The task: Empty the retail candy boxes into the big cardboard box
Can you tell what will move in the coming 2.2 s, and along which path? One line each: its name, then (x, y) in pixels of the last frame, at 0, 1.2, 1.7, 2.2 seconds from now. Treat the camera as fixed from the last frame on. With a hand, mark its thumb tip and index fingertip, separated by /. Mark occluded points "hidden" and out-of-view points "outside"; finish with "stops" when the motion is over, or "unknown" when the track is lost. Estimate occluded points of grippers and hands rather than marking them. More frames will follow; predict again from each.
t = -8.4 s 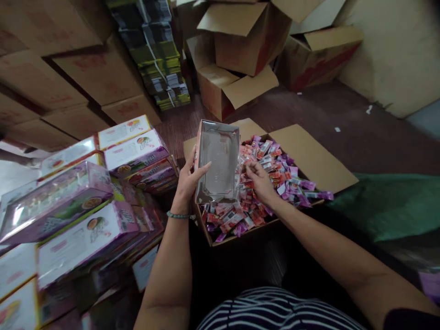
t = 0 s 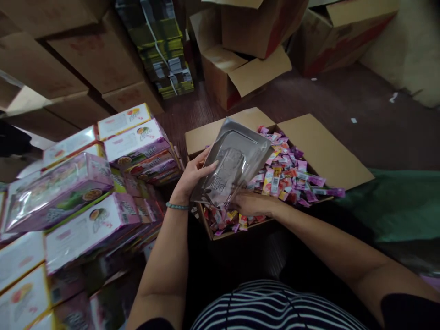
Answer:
right hand: (226, 208)/(221, 212) (226, 190)/(226, 185) (355, 178)/(361, 151) unknown

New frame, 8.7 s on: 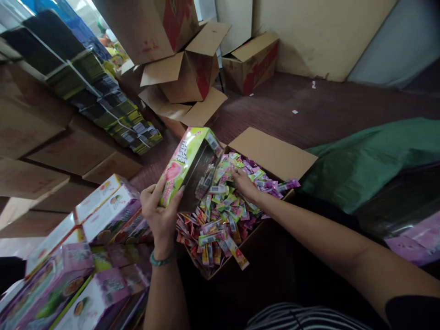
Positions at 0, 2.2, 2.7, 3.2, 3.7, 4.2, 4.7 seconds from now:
green and pink candy box: (192, 168) (144, 181) (144, 182) (144, 184) (133, 183) (127, 194) (142, 182)
left hand: (180, 189)/(164, 176) (136, 205)/(136, 199) unknown
right hand: (228, 167)/(231, 175) (221, 250)/(215, 227) (236, 220)/(229, 218) (241, 218)/(240, 204) (250, 207)/(244, 203) (204, 196)/(198, 184) (209, 189)/(206, 178)

